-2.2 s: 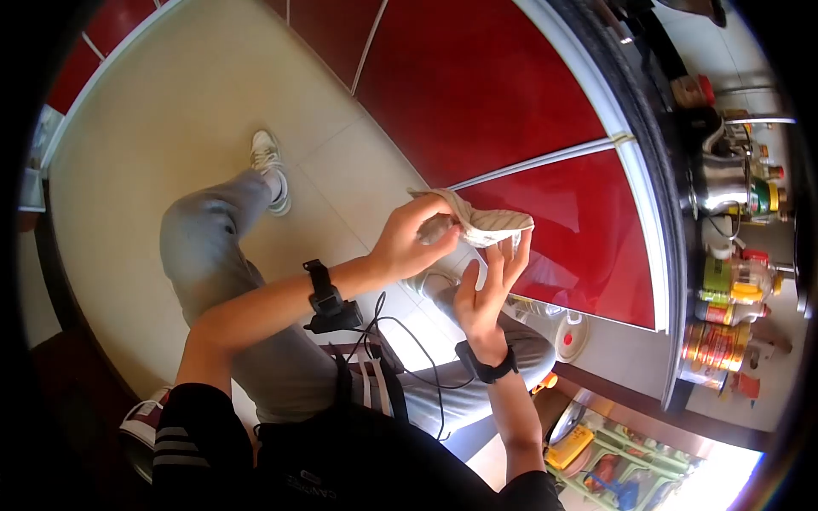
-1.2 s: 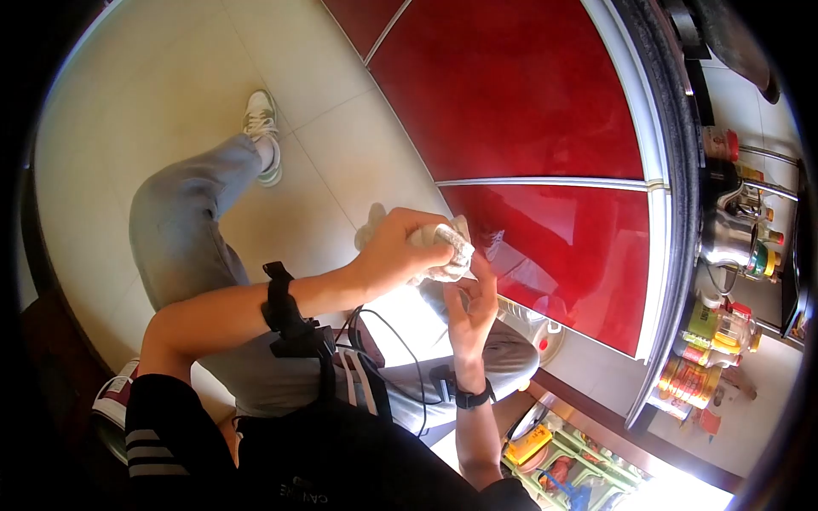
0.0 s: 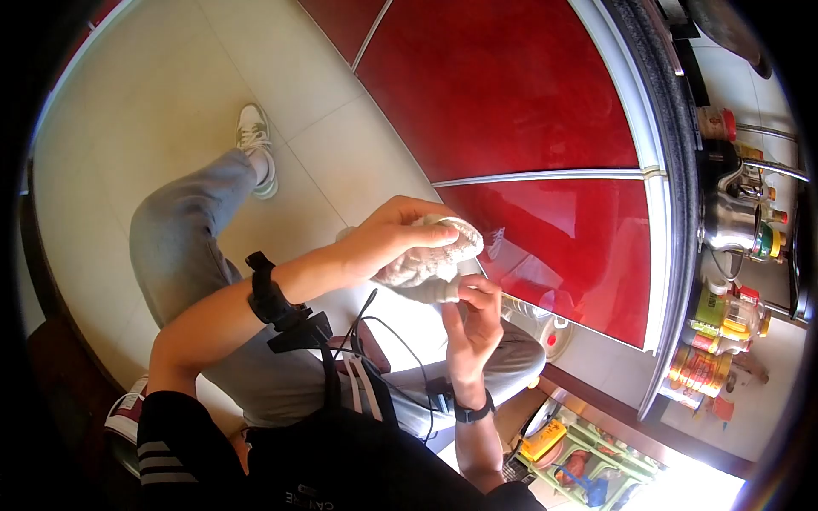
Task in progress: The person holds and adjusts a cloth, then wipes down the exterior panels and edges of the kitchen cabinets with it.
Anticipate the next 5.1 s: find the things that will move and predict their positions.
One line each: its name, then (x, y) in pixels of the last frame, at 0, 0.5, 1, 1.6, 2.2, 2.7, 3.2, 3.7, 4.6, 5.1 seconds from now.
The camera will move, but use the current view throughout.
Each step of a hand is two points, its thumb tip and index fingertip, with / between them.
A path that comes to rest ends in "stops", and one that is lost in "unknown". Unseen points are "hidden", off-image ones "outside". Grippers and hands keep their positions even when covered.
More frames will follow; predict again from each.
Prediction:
beige striped cloth: (432, 261) (441, 284) (462, 274) (430, 291) (451, 284) (460, 287) (450, 292) (451, 283) (396, 277) (430, 305)
left hand: (454, 236)/(464, 235) (444, 271)/(480, 272) (435, 267)/(450, 257) (455, 261)/(459, 255) (465, 281)/(475, 271) (458, 291)/(471, 282) (437, 279)/(467, 274) (405, 251)/(401, 239) (339, 259)/(360, 246) (360, 225)/(405, 250)
right hand: (445, 303)/(454, 291) (478, 299)/(479, 277) (496, 298)/(502, 288) (449, 310)/(459, 298) (460, 298)/(471, 284) (477, 296)/(492, 287) (490, 295)/(495, 282) (527, 314)/(528, 300) (504, 287)/(509, 272) (545, 311)/(551, 293)

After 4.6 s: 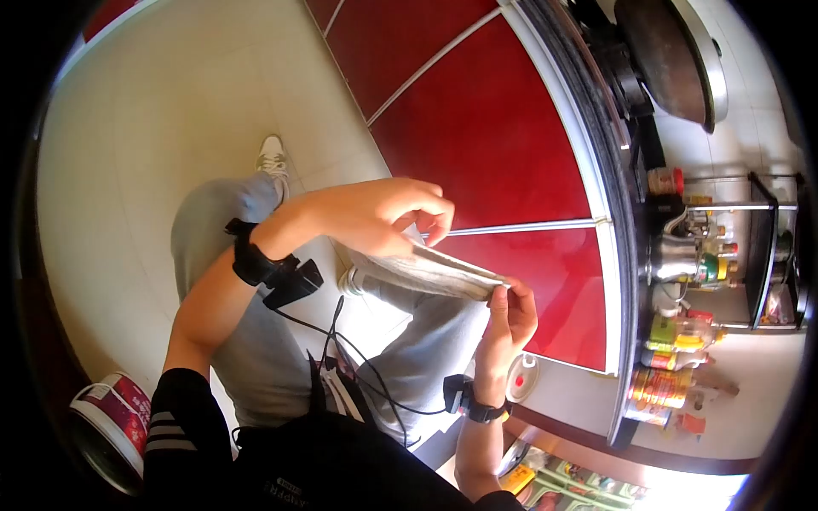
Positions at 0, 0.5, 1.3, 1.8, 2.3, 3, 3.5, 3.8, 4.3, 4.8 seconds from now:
beige striped cloth: (435, 272) (462, 285) (332, 187) (275, 100) (295, 52) (326, 0) outside outside outside outside
left hand: (411, 250)/(426, 243) (433, 228)/(456, 245) (280, 161)/(274, 150) (267, 137)/(271, 118) (279, 70)/(285, 54) (278, 14)/(285, 4) (355, 6)/outside outside (463, 30)/outside (465, 38)/(471, 8)
right hand: (500, 288)/(502, 279) (528, 297)/(531, 288) (433, 178)/(433, 169) (320, 90)/(322, 86) (321, 54)/(327, 48) (359, 9)/(364, 1) outside (478, 14)/(491, 14) (464, 31)/(471, 34) (463, 35)/(476, 40)

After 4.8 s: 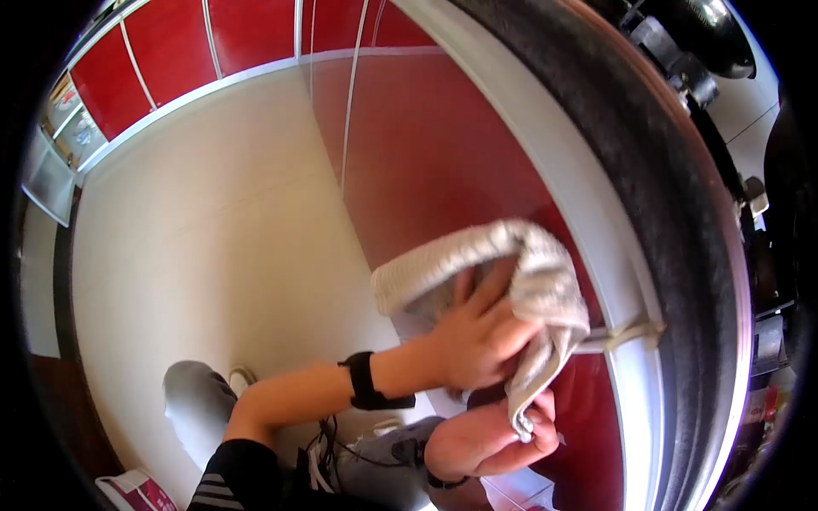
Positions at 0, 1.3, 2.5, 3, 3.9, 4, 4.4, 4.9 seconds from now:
beige striped cloth: (511, 268) (606, 340) (584, 366) (611, 417) (597, 321) (582, 319) (557, 249) (487, 143)
left hand: (531, 345)/(549, 302) (621, 416)/(643, 379) (597, 378)/(621, 361) (554, 391)/(597, 370) (529, 355)/(589, 287) (519, 351)/(576, 282) (525, 291)/(524, 190) (461, 186)/(452, 95)
right hand: (512, 431)/(537, 413) (558, 392)/(580, 375) (493, 401)/(529, 416) (603, 431)/(659, 479) (595, 340)/(615, 347) (585, 335)/(603, 338) (577, 301)/(611, 265) (509, 190)/(522, 128)

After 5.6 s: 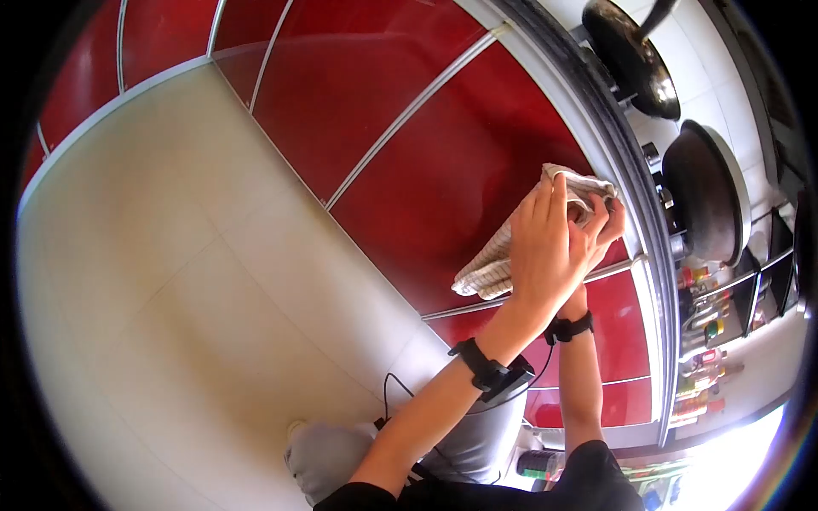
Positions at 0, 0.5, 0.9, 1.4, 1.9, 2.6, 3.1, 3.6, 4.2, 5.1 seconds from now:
beige striped cloth: (537, 217) (472, 177) (465, 172) (473, 192) (430, 173) (416, 165) (412, 167) (360, 200) (438, 145) (517, 266)
left hand: (572, 226)/(557, 173) (476, 171)/(454, 151) (435, 154)/(428, 133) (455, 166)/(422, 146) (465, 184)/(457, 149) (450, 162)/(423, 126) unknown
right hand: (571, 212)/(595, 194) (471, 193)/(479, 168) (461, 188)/(475, 167) (484, 247)/(501, 203) (445, 216)/(481, 173) (434, 197)/(474, 156) (402, 197)/(413, 160) (367, 238)/(368, 202) (438, 194)/(499, 160) (579, 299)/(614, 293)

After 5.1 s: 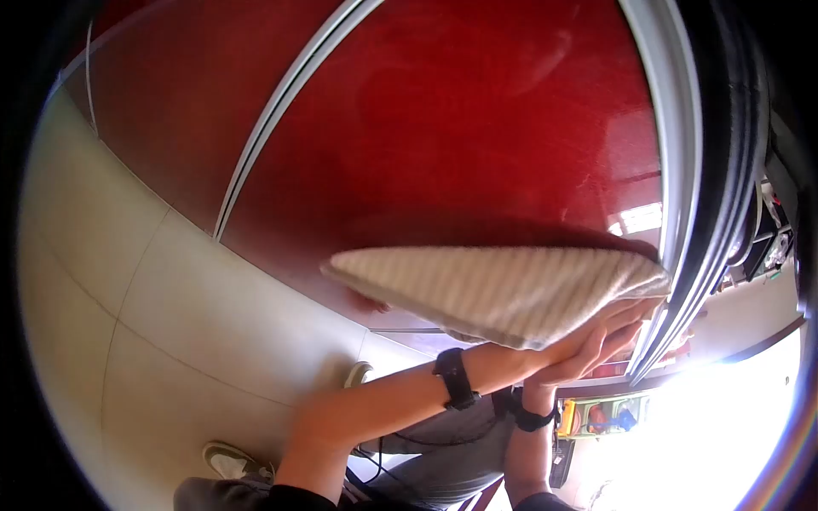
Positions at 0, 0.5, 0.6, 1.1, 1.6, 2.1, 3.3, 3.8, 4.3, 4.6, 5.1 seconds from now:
beige striped cloth: (505, 287) (447, 214) (343, 160) (360, 250) (406, 276) (234, 274) (391, 327) (337, 316) (318, 304) (305, 303) (288, 305)
left hand: (582, 354)/(619, 312) (523, 309)/(553, 241) (462, 258)/(480, 173) (461, 272)/(442, 227) (469, 308)/(477, 298) (268, 240)/(238, 206) (457, 358)/(460, 319) (377, 336)/(366, 311) (353, 323)/(338, 298) (347, 320)/(330, 295) (338, 328)/(322, 304)
right hand: (596, 340)/(632, 315) (462, 291)/(566, 248) (341, 245)/(451, 190) (392, 308)/(453, 254) (448, 280)/(563, 256) (249, 304)/(227, 272) (406, 316)/(478, 291) (280, 376)/(279, 320) (319, 369)/(307, 320) (306, 371)/(291, 323) (285, 372)/(275, 328)

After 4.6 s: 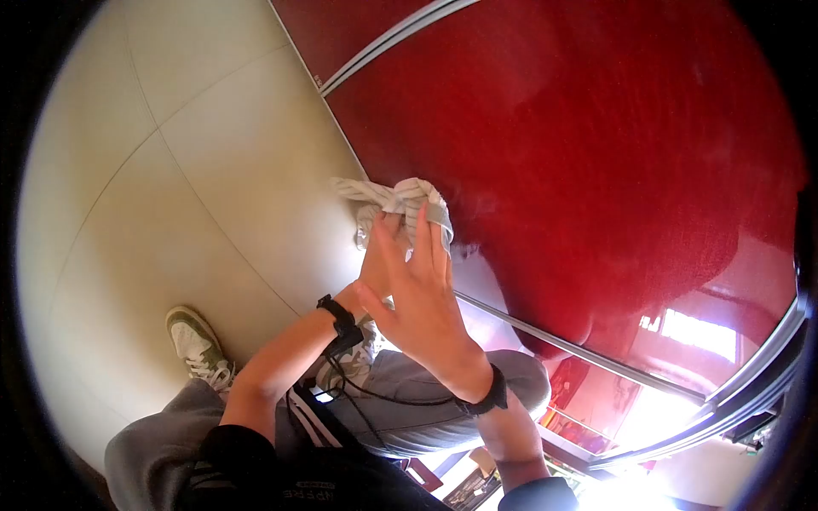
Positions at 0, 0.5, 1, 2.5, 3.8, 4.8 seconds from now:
beige striped cloth: (403, 208) (380, 199) (368, 203) (540, 92) hidden hidden
left hand: (430, 254)/(427, 216) (415, 257)/(412, 222) (408, 257)/(407, 225) (468, 168)/(475, 162) unknown
right hand: (364, 285)/(384, 220) (337, 274)/(356, 216) (333, 275)/(342, 225) unknown

